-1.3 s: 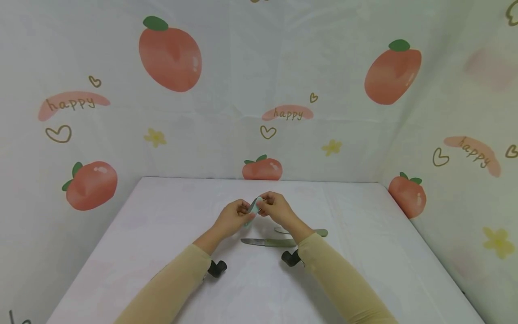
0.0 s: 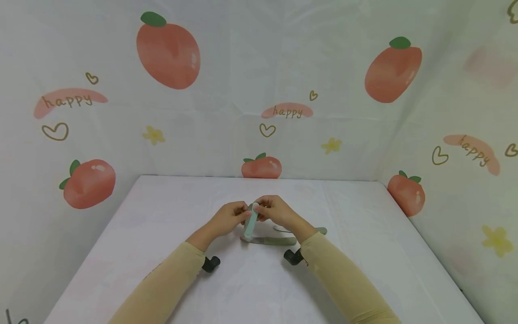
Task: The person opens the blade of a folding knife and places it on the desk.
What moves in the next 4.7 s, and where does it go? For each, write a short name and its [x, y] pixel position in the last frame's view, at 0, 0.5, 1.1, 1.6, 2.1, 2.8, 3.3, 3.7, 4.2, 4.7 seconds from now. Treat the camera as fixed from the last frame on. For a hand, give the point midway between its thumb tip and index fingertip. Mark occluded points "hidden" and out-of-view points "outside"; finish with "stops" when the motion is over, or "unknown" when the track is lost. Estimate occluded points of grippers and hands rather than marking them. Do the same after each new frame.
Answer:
mint green folding knife: [250, 222] [252, 221] [250, 215] [250, 217] [251, 225] [252, 229] [249, 214] [248, 201] [244, 202] [243, 211]
left hand: [247, 217] [240, 211] [232, 205] [231, 209] [231, 216] [231, 220] [224, 209] [222, 202] [219, 202] [216, 209]
right hand: [250, 209] [256, 205] [263, 205] [263, 207] [260, 216] [261, 218] [262, 205] [262, 198] [259, 200] [259, 212]

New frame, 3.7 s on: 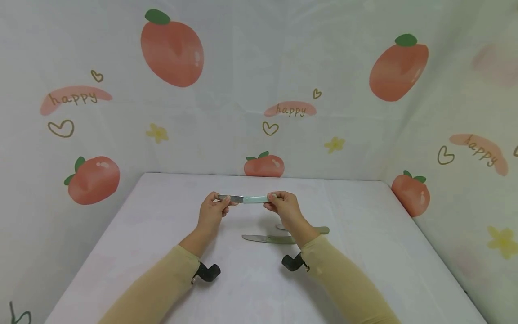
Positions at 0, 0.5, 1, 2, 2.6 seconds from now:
mint green folding knife: [250, 200] [246, 200] [245, 209] [240, 222] [238, 224]
left hand: [224, 200] [222, 200] [219, 207] [212, 219] [209, 224]
right hand: [265, 197] [261, 198] [261, 211] [257, 225] [257, 226]

